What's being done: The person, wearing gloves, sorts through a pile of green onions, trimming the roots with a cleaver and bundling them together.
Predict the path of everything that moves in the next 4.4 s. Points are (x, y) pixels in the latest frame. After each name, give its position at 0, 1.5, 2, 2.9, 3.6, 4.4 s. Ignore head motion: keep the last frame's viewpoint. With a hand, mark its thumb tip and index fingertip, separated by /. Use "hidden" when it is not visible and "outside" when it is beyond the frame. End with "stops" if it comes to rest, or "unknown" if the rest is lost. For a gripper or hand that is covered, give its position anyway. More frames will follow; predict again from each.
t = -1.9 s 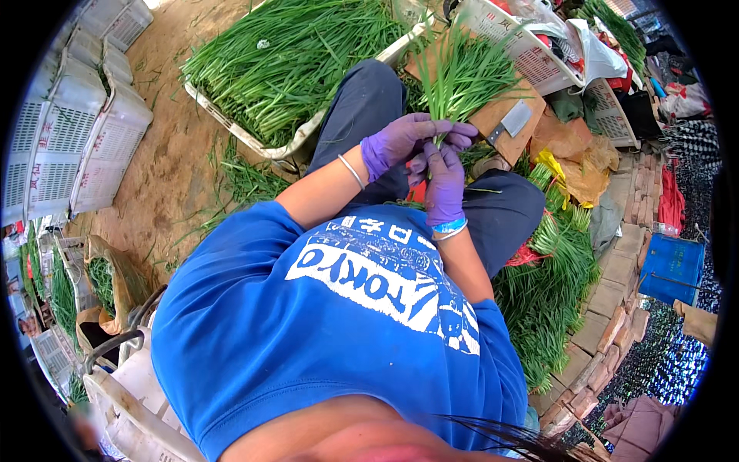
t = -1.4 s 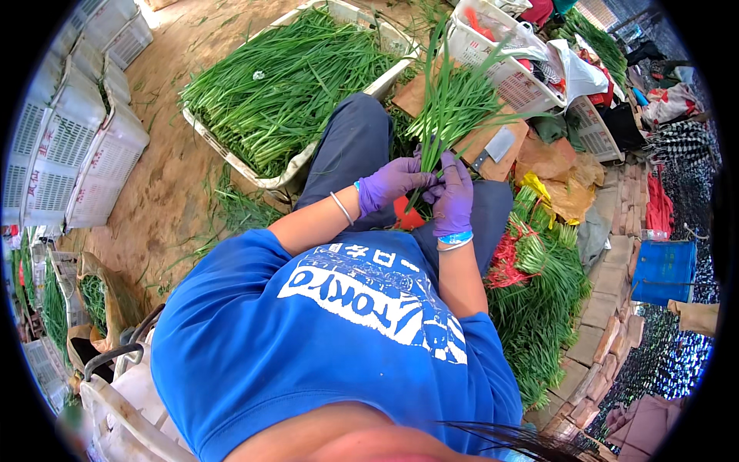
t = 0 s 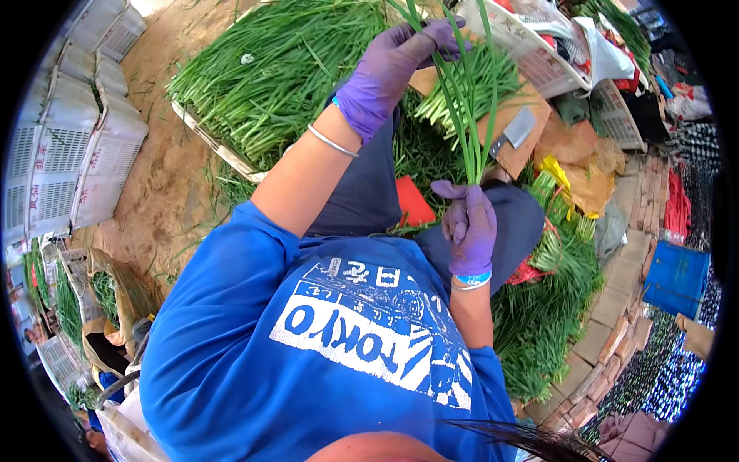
left hand: (445, 33)/(455, 28) (191, 147)/(197, 133) (221, 118)/(232, 106) (229, 123)/(238, 110) (241, 128)/(251, 120) (301, 88)/(289, 50)
right hand: (478, 186)/(446, 189) (447, 97)/(430, 99) (460, 101)/(445, 106) (428, 154)/(426, 152) (426, 155)/(422, 151) (424, 182)/(423, 176)

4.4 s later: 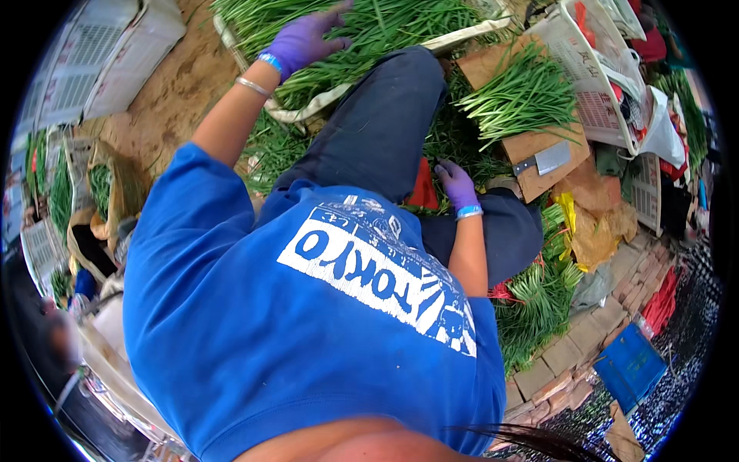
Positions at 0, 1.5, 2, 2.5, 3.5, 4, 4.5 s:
large bunch of green onions: hidden outside outside outside (484, 104) (458, 111) (477, 90)
left hand: (351, 44)/(352, 2) (385, 7)/outside (412, 39)/(412, 24) (418, 19)/outside (348, 112)/(438, 139) (422, 130)/(475, 138) (433, 178)/(470, 157)
right hand: (439, 171)/(440, 164) (461, 119)/(465, 105) (373, 6)/outside outside (413, 185)/(357, 167) (360, 233)/(330, 191) (484, 208)/(482, 174)

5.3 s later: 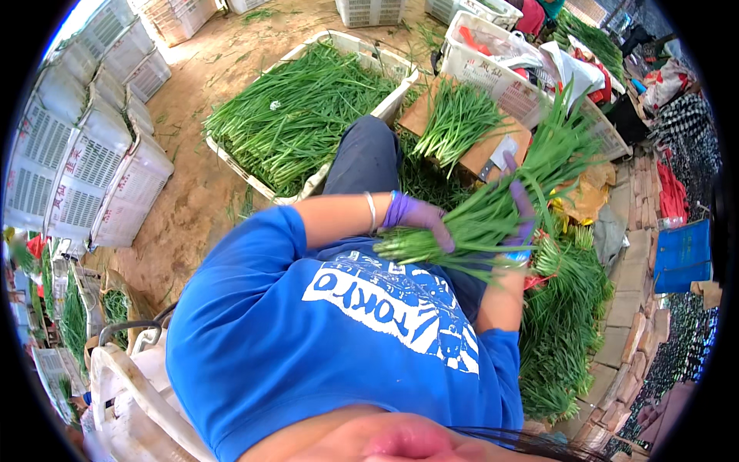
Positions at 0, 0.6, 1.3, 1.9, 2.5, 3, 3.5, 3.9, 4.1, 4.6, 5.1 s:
large bunch of green onions: (491, 214) (543, 133) (513, 142) (500, 168) (531, 144) (490, 243) (518, 257) (505, 241) (501, 246) stops
left hand: (454, 250)/(460, 251) (577, 72)/(576, 87) (558, 127)/(556, 84) (555, 147)/(554, 85) (470, 164)/(465, 155) (414, 138)/(430, 146) (473, 272)/(528, 262) (486, 276)/(511, 291) (461, 269)/(485, 281) (456, 193)/(461, 193) (429, 165)/(443, 167)
right hand: (518, 182)/(512, 159) (572, 106)/(568, 96) (521, 117)/(525, 108) (545, 106)/(541, 106) (614, 99)/(604, 93) (550, 274)/(553, 263) (539, 285)/(542, 275) (523, 286)/(525, 276) (523, 285)/(525, 274) (528, 286)/(528, 275) (529, 291)/(528, 279)

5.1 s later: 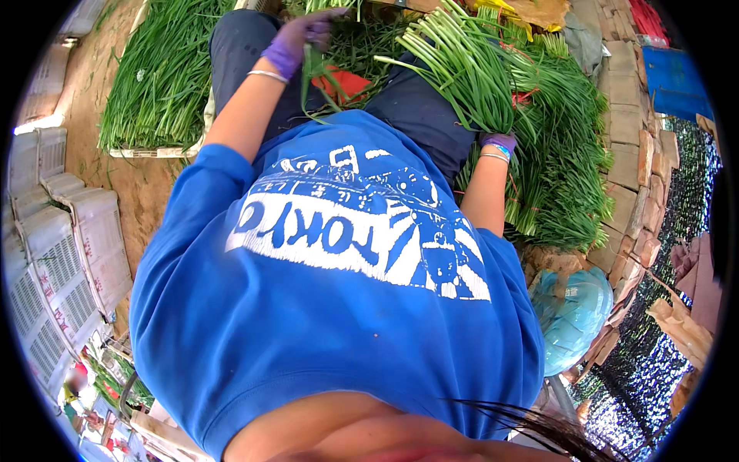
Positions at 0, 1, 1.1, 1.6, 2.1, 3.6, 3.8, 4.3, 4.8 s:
large bunch of green onions: (471, 76) (470, 82) (476, 85) (484, 109) (474, 109) (471, 89) (477, 85) (460, 82) (461, 84)
left hand: (335, 19)/(354, 15) (385, 8)/outside (441, 44)/outside (476, 85)/(471, 41) (327, 32)/(323, 32) (380, 40)/(381, 33) (422, 81)/(389, 32) (364, 45)/(374, 36) (397, 67)/(401, 48)
right hand: (516, 116)/(510, 103) (531, 123)/(526, 107) (545, 122)/(544, 105) (555, 125)/(565, 87) (566, 145)/(582, 120) (544, 128)/(553, 114) (554, 127)/(566, 112) (536, 119)/(543, 104) (533, 112)/(521, 93)

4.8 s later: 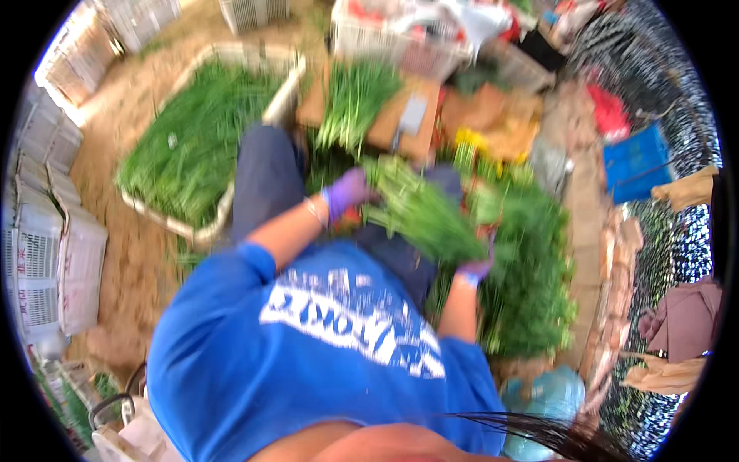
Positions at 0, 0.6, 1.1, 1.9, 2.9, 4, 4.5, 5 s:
large bunch of green onions: (433, 217) (425, 209) (425, 213) (423, 221) (415, 218) (421, 217) (417, 213) (445, 210)
left hand: (382, 200)/(388, 183) (359, 175)/(373, 175) (384, 190)/(391, 187) (369, 198)/(384, 193) (366, 180)/(372, 187) (312, 176)/(301, 166) (330, 194)/(324, 176) (403, 218)/(412, 131)
right hand: (493, 237)/(484, 221) (485, 232)/(474, 216) (494, 231)/(491, 214) (492, 232)/(493, 219) (486, 229)/(484, 219) (487, 227)/(479, 218) (485, 222)/(476, 215) (480, 192)/(488, 165)

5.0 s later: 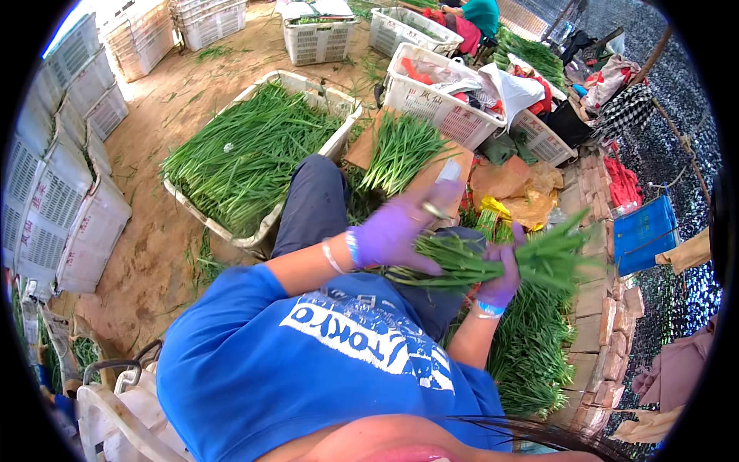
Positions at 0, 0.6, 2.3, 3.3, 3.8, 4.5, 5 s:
large bunch of green onions: (473, 261) (527, 229) (489, 134) (493, 114) (525, 131) (511, 141) (531, 152)
left hand: (436, 262)/(459, 186) (403, 270)/(421, 242) (396, 157)/(408, 146) (369, 192)/(358, 187) (415, 155)/(411, 115) (415, 156)/(408, 145) (414, 161)/(413, 140)
right hand: (505, 249)/(514, 226) (593, 190)/(583, 140) unknown

